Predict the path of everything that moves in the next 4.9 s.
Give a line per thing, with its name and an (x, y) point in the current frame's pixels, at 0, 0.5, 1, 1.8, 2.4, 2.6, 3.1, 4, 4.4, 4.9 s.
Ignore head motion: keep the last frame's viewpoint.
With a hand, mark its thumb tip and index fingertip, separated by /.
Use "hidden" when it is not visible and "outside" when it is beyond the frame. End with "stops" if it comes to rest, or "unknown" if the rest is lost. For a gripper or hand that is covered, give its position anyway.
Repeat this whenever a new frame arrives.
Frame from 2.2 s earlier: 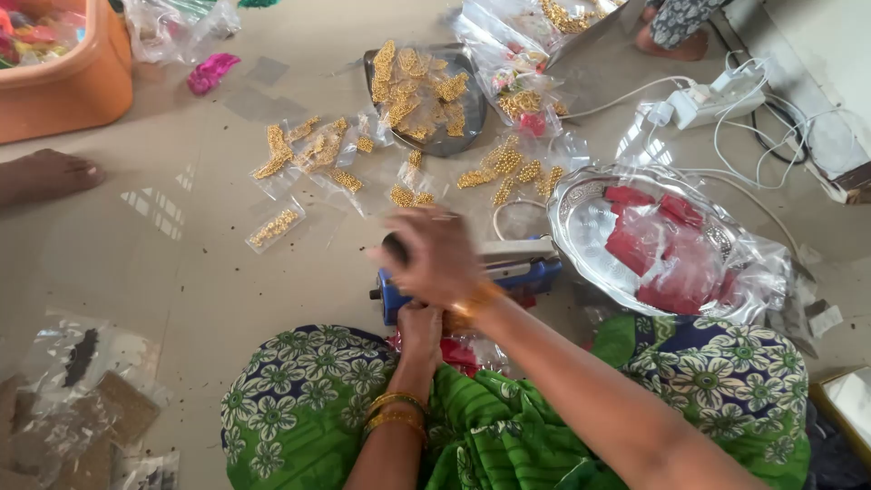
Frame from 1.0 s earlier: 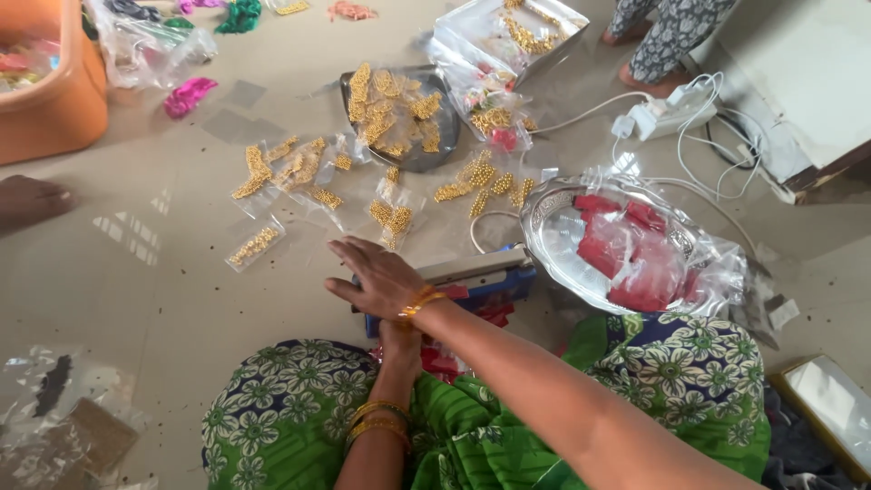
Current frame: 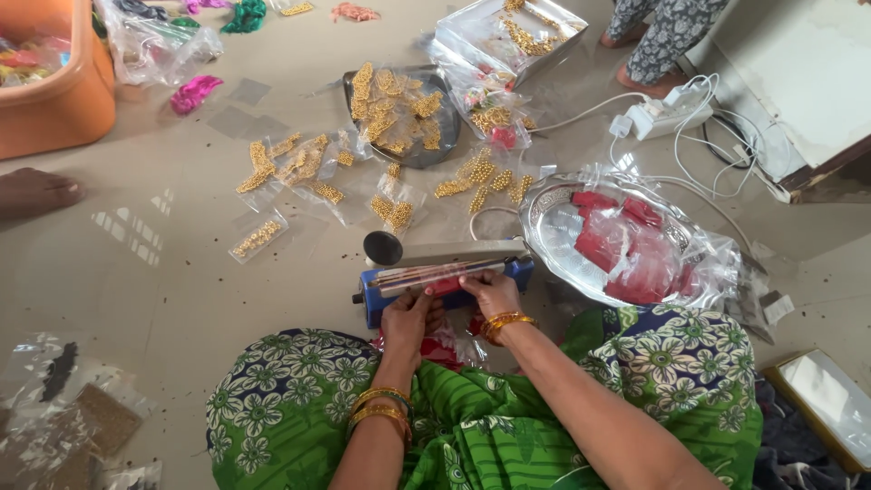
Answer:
small clear packet of red beads: (446, 284) (445, 316) (438, 353) hidden hidden hidden hidden hidden hidden hidden
small clear packet of red beads: (487, 306) (487, 306) (475, 323) (467, 324) (460, 314) (457, 307) (452, 297) (460, 285) (452, 285) (453, 289)
left hand: (430, 289)/(434, 292) (432, 303)/(432, 302) (422, 319)/(417, 313) (446, 331)/(432, 308) (448, 308)/(447, 307) (436, 298)/(438, 299) (430, 294)/(436, 299) (422, 282)/(429, 274) (422, 281)/(418, 271) (419, 293)/(405, 275)
right hand: (462, 278)/(464, 278) (479, 315)/(480, 309) (487, 313)/(489, 303) (486, 315)/(489, 309) (472, 313)/(469, 307) (466, 299)/(466, 297) (461, 273)/(466, 272) (336, 266)/(342, 239) (329, 278)/(352, 270) (342, 282)/(350, 237)

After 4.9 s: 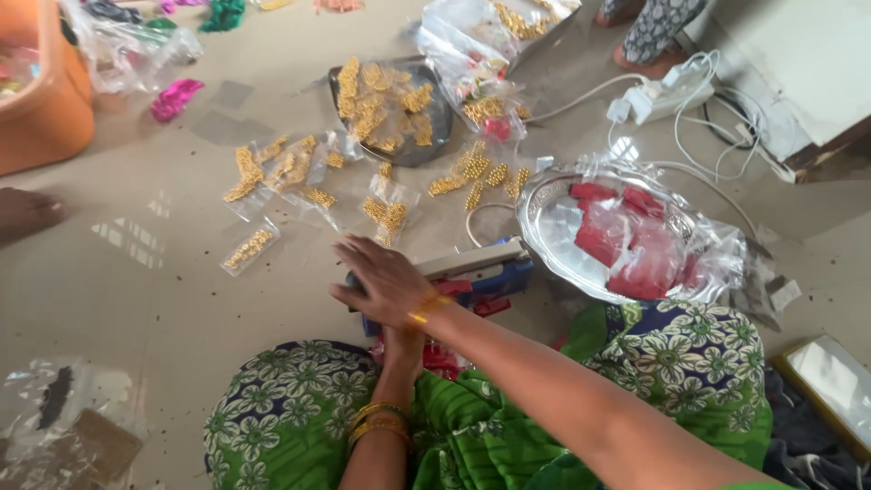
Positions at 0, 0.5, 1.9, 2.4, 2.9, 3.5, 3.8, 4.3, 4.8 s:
small clear packet of red beads: (453, 287) (439, 291) (445, 360) hidden hidden hidden hidden hidden hidden
small clear packet of red beads: (491, 306) hidden (479, 313) (457, 322) (441, 315) (442, 314) (451, 303) (450, 299) (450, 295)
left hand: (418, 295)/(403, 276) (428, 297)/(436, 297) (443, 329)/(430, 310) (447, 312)/(446, 303) (421, 302)/(417, 298) (423, 299)/(417, 299) (433, 302)/(435, 309) (429, 301)/(428, 294) (408, 291)/(412, 287)
right hand: (335, 292)/(340, 244) (442, 305)/(451, 273) (497, 300)/(498, 294) (467, 308)/(465, 301) (462, 295)/(464, 302) (451, 300)/(458, 306) (457, 289)/(460, 291) (346, 256)/(353, 226) (313, 295)/(331, 267)

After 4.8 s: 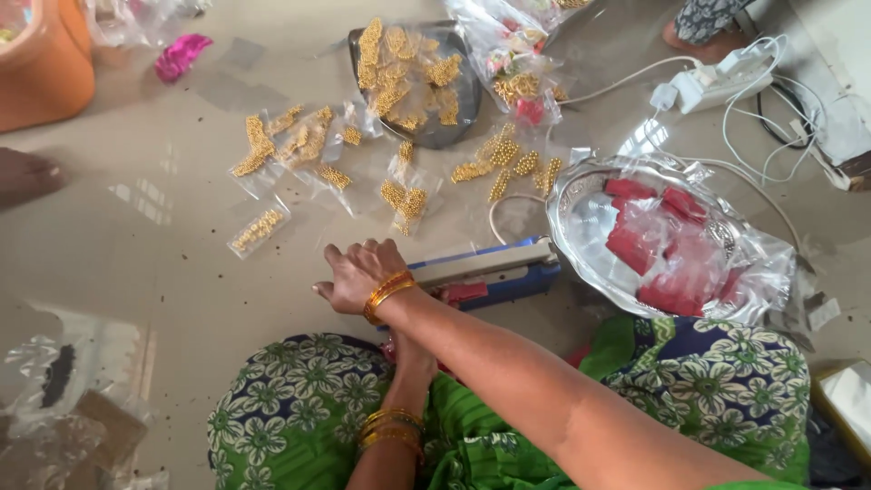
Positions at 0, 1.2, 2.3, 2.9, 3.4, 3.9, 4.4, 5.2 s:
blue heat sealer with lever: (470, 276) (462, 293) stops
small clear packet of red beads: (464, 293) (455, 288) (456, 292) (451, 295) (446, 344) hidden hidden hidden
small clear packet of red beads: (630, 242) (630, 242) (630, 242) (631, 248) (625, 271) (534, 340) (509, 338) (500, 341)
left hand: (420, 286)/(424, 281) (432, 290)/(437, 294) (439, 279)/(368, 258) (431, 280)/(385, 261) (416, 328)/(392, 308) (454, 363)/(450, 345) outside outside/(680, 399)
right hand: (316, 288)/(338, 257) (598, 230)/(599, 224) (615, 236)/(639, 187) (622, 240)/(639, 210) (626, 244)/(632, 227) (531, 300)/(528, 299) (521, 315)/(524, 302) (521, 315)/(519, 300)

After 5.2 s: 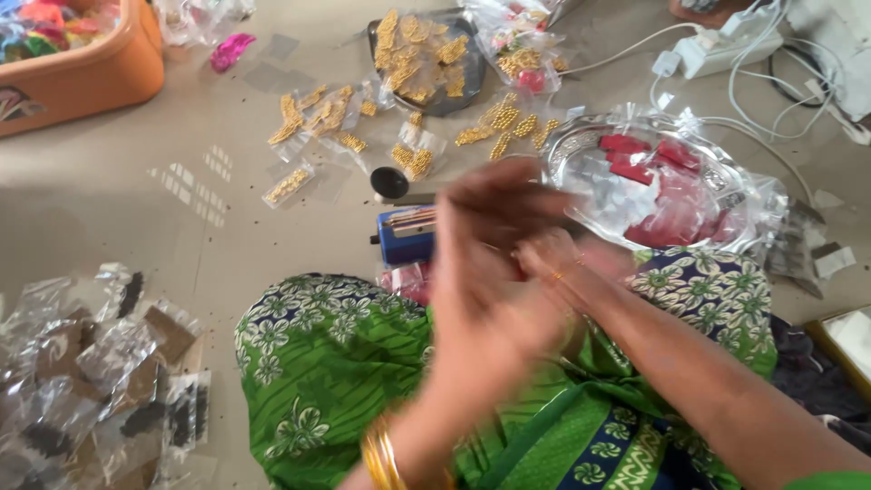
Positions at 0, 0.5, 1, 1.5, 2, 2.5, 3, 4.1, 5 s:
blue heat sealer with lever: (419, 229) (419, 229) (419, 229) (419, 229) (419, 229) (419, 229) (419, 229) (462, 220) (449, 222)
small clear packet of red beads: (481, 258) (474, 255) (463, 246) (475, 246) (441, 253) (448, 251) (449, 236) (453, 235) (441, 234)
left hand: (595, 266)/(521, 181) (460, 257)/(468, 260) (461, 255)/(456, 247) (455, 242)/(453, 228) (424, 229)/(424, 227) (426, 236)/(427, 243) (435, 239)/(442, 245) (422, 233)/(427, 232) (430, 234)/(443, 238)
right hand: (513, 253)/(512, 241) (496, 239)/(491, 237) (509, 220)/(488, 198) (493, 232)/(484, 233) (458, 243)/(459, 244) (462, 236)/(463, 239) (475, 216)/(477, 221) (324, 215)/(352, 195) (451, 238)/(448, 222)

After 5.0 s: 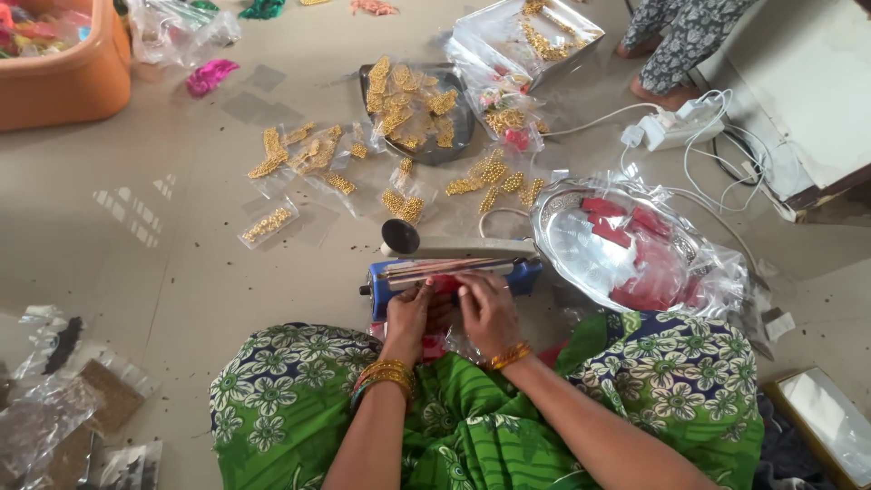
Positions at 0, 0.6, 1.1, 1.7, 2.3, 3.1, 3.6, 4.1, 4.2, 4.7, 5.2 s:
small clear packet of red beads: (445, 283) (433, 289) (463, 292) (429, 328) hidden hidden hidden hidden hidden hidden hidden
small clear packet of red beads: (485, 315) (485, 315) (485, 315) (480, 307) (462, 311) (461, 310) (466, 311) (455, 323) (453, 324) (462, 310) (453, 299)
left hand: (429, 281)/(440, 285) (425, 281)/(436, 280) (443, 296)/(451, 299) (426, 313)/(416, 310) (468, 328)/(467, 307) (437, 282)/(450, 281) (448, 293)/(457, 297) (451, 293)/(459, 301) (451, 295)/(458, 303) (444, 289)/(457, 295) (432, 280)/(437, 289)
right hand: (460, 290)/(458, 273) (438, 299)/(431, 266) (487, 278)/(479, 287) (498, 300)/(499, 281) (469, 293)/(474, 282) (467, 294)/(467, 288) (478, 290)/(478, 271) (479, 316)/(474, 309) (481, 318)/(478, 319) (479, 285)/(476, 286) (464, 283)/(468, 285)

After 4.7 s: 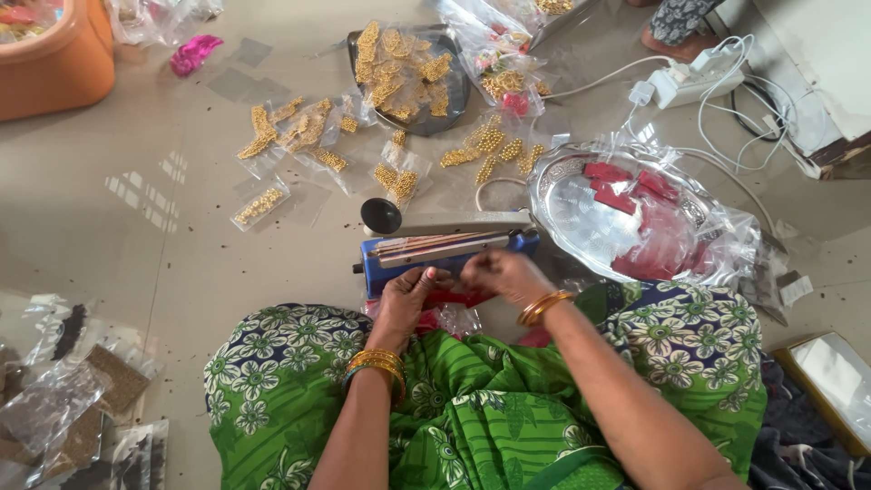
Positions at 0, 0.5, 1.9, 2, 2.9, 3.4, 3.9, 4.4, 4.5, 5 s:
blue heat sealer with lever: (448, 250) (448, 250) (453, 239) (456, 234) (464, 247) (450, 253) stops
small clear packet of red beads: (456, 291) (448, 278) (453, 258) (453, 254) (450, 262) (447, 268) (455, 286) (424, 318) stops
left hand: (434, 270)/(449, 276) (423, 262)/(430, 271) (415, 263)/(416, 259) (415, 264)/(414, 260) (418, 268)/(426, 264) (428, 269)/(435, 274) (434, 274)/(438, 272) (406, 250)/(392, 236) (416, 243)/(406, 229) (343, 242)/(347, 245)
right hand: (471, 265)/(470, 266) (459, 263)/(464, 264) (305, 243)/(311, 195) (308, 240)/(321, 199) (389, 261)/(388, 210) (479, 252)/(483, 257) (470, 266)/(465, 267) (471, 288)/(483, 275) stops

